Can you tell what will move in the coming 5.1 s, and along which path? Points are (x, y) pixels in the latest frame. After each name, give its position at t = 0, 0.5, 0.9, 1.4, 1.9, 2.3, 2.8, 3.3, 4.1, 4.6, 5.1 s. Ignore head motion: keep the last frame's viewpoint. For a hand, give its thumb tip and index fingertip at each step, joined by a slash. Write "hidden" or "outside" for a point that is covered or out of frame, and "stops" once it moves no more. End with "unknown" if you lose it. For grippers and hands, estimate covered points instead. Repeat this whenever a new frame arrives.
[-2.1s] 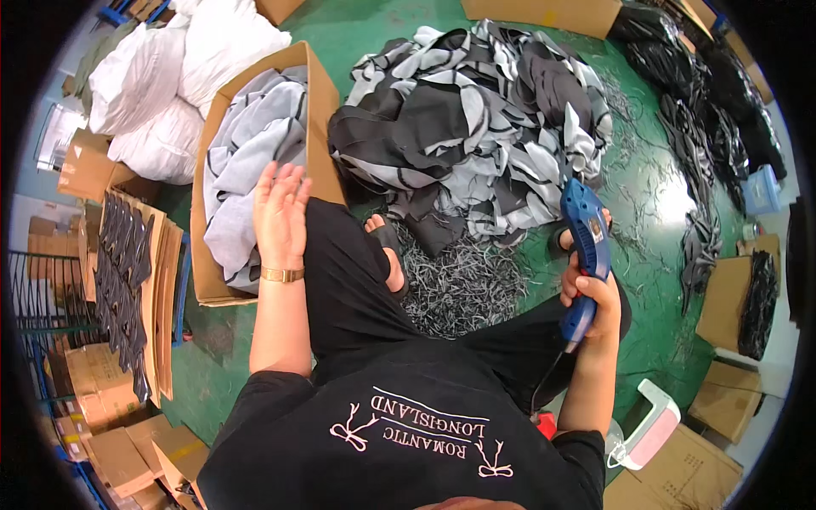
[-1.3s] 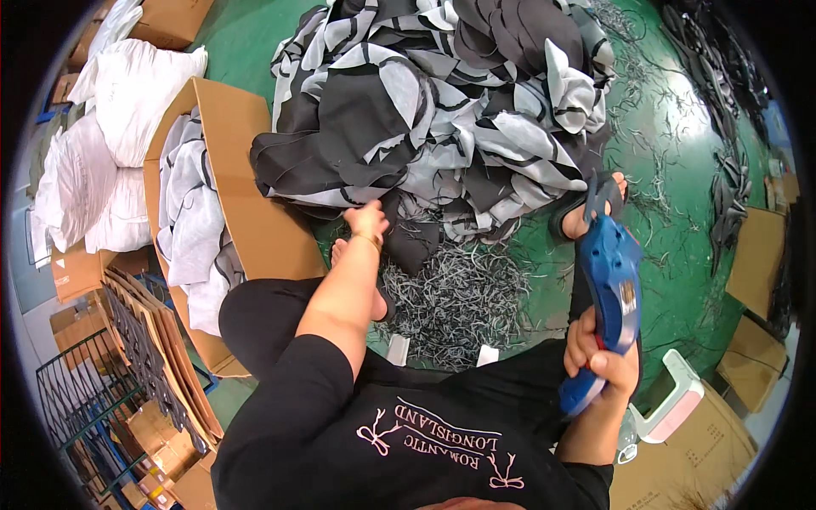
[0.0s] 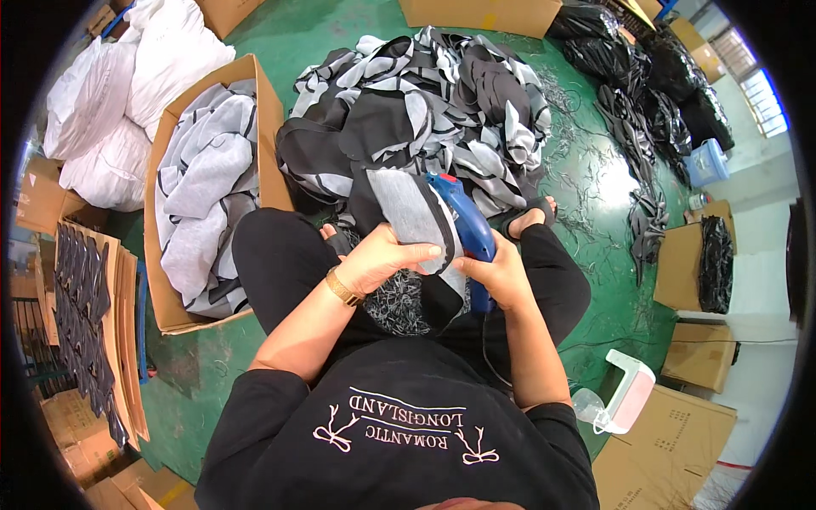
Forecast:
blue electric scissors: (469, 227) (480, 281) (476, 281) (472, 282) (477, 281) (486, 246) (478, 246) (479, 292) (483, 268) (454, 230) (491, 296)
grey and black fabric piece: (411, 223) (372, 213) (387, 217) (371, 209) (379, 220) (416, 250) (404, 243) (383, 223) (404, 256) (418, 270) (406, 266)
left hand: (436, 248)/(440, 230) (401, 219)/(403, 209) (402, 224)/(399, 208) (396, 227)/(395, 209) (399, 241)/(399, 221) (415, 269)/(421, 247) (409, 239)/(410, 225) (401, 234)/(400, 219) (417, 267)/(418, 254) (433, 253)/(439, 242) (413, 227)/(422, 212)
right hand: (456, 262)/(463, 239) (474, 317)/(477, 297) (470, 321)/(471, 300) (471, 321)/(471, 300) (481, 322)/(477, 301) (477, 288)/(477, 268) (468, 286)/(470, 266) (484, 334)/(476, 312) (483, 311)/(478, 289) (446, 276)/(455, 250) (499, 335)/(484, 319)

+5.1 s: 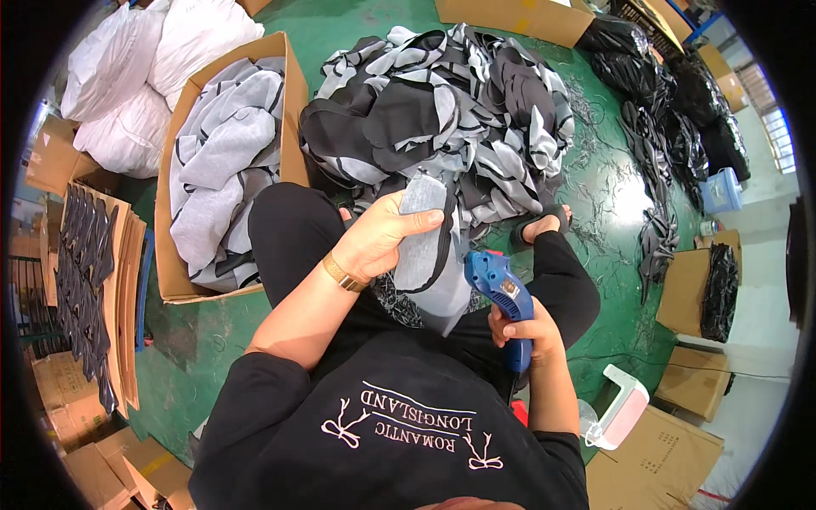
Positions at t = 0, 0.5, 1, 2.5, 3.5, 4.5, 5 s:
grey and black fabric piece: (430, 252) (430, 252) (433, 256) (433, 249) (429, 231) (422, 241) (417, 259)
left hand: (440, 215)/(449, 202) (446, 223)/(456, 210) (449, 228)/(459, 212) (445, 233)/(450, 201) (434, 217)/(436, 202) (429, 246)/(429, 232) (417, 273)/(421, 259)

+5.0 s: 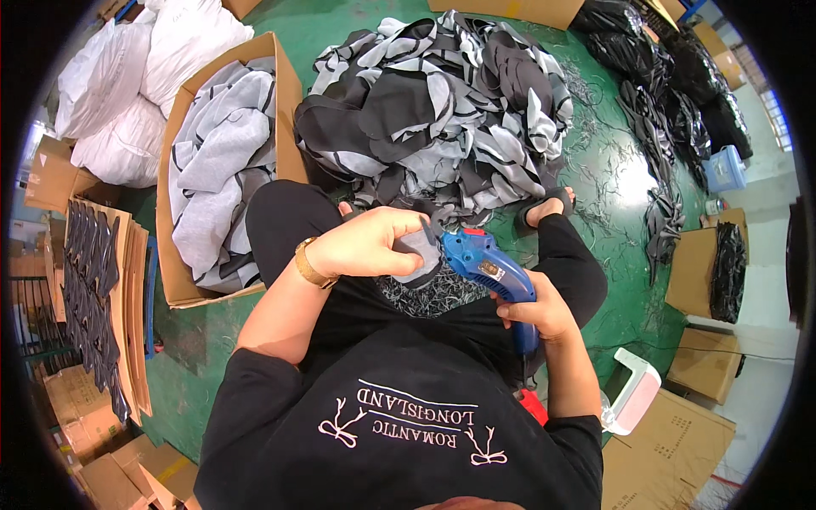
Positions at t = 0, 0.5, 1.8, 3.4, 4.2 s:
blue electric scissors: (496, 273) (503, 216) (482, 225) (506, 277) (513, 224)
grey and black fabric piece: (416, 249) (448, 259) (419, 222) (424, 204) (438, 229)
left hand: (416, 262)/(419, 248) (426, 229)/(455, 230) (429, 227)/(443, 218) (438, 209)/(439, 192) (445, 234)/(455, 216)
right hand: (503, 312)/(495, 291) (487, 256)/(498, 227) (471, 260)/(478, 231) (498, 317)/(497, 296) (499, 271)/(505, 247)

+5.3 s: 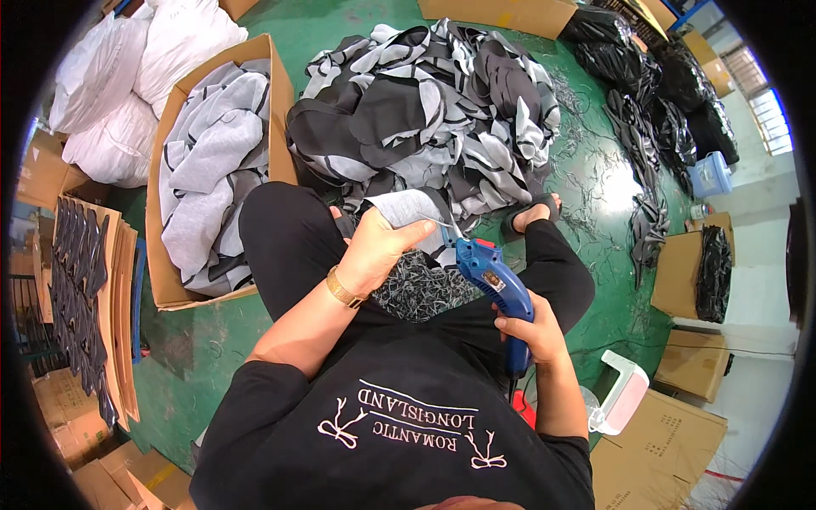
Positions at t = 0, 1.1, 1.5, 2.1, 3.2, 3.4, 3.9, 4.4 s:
blue electric scissors: (498, 284) (494, 222) (489, 225) (498, 297) (504, 262) (516, 218) (499, 228) (493, 280)
grey and black fabric piece: (411, 219) (443, 237) (436, 240) hidden (445, 220) (452, 233) (437, 263) (416, 222)
left hand: (431, 226)/(434, 209) (448, 271)/(456, 246) (445, 236)/(453, 227) unknown
right hand: (498, 324)/(496, 300) (480, 266)/(488, 245) (481, 265)/(481, 248) (503, 339)/(489, 323) (508, 302)/(492, 288) (504, 263)/(500, 243) (488, 267)/(492, 247) (495, 319)/(491, 300)

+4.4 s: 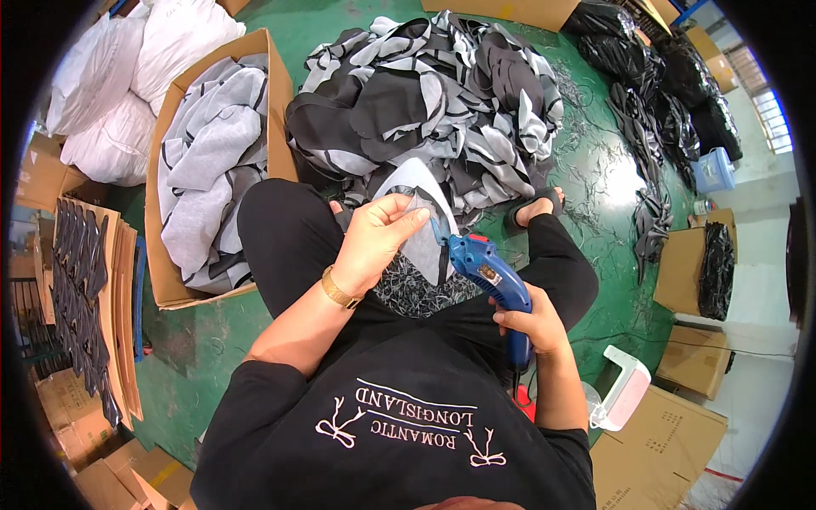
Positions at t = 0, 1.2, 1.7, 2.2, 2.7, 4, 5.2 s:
blue electric scissors: (496, 278) (497, 277) (522, 259) (520, 260) (552, 208) (526, 191) (503, 276)
grey and black fabric piece: (418, 219) (421, 262) (423, 240) (390, 219) (143, 209) (152, 200) (152, 200)
grey and black fabric piece: hidden hidden hidden hidden (409, 202) (438, 181) (391, 214)
left hand: (424, 216)/(428, 212) (422, 250)/(421, 248) (418, 224)/(418, 227) (338, 181)/(341, 171) (186, 157)/(176, 150) (426, 176)/(420, 171) (416, 190)/(425, 184)
right hand: (497, 318)/(494, 297) (505, 318)/(493, 297) (516, 301)/(508, 281) (514, 295)/(509, 279) (546, 236)/(537, 224) (518, 212)/(516, 207) (498, 317)/(498, 293)

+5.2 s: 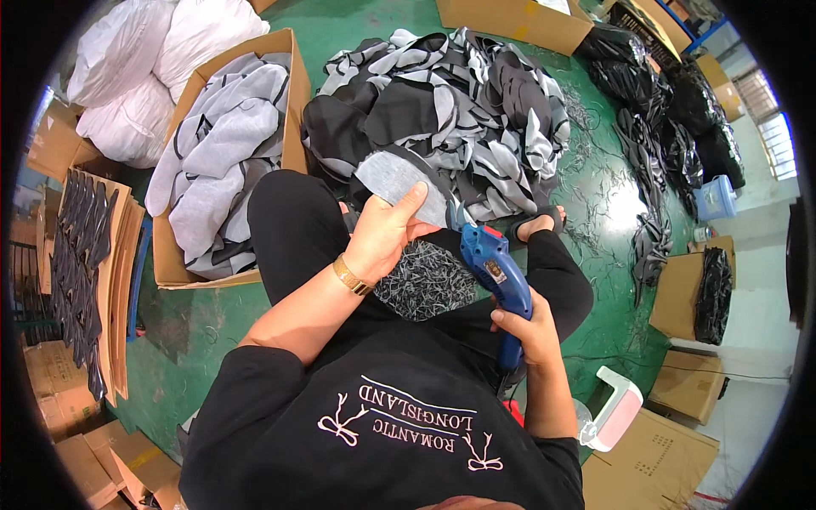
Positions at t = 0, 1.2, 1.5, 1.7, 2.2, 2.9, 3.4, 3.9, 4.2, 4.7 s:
blue electric scissors: (501, 278) (498, 274) (502, 274) (515, 275) (505, 280) (513, 262) (493, 212) (520, 257) (516, 265) (509, 281)
grey and black fabric piece: (403, 189) (422, 177) (422, 180) (422, 181) (427, 189) (450, 221) (469, 224) (452, 197) (449, 201) (455, 218)
left hand: (424, 187)/(433, 184) (438, 209)/(438, 190) (437, 219)/(440, 201) (439, 213)/(442, 195) (437, 230)/(442, 213) (439, 257)/(455, 240) (459, 225)/(466, 215) (451, 202)/(455, 182) (446, 194)/(450, 178) (457, 206)/(466, 192)
right hand: (495, 316)/(496, 295) (493, 314)/(492, 294) (499, 315)/(498, 294) (505, 316)/(504, 295) (502, 321)/(500, 301) (506, 303)/(502, 283) (476, 260)/(489, 237) (518, 296)/(508, 285) (513, 305)/(503, 291) (510, 321)/(500, 306)

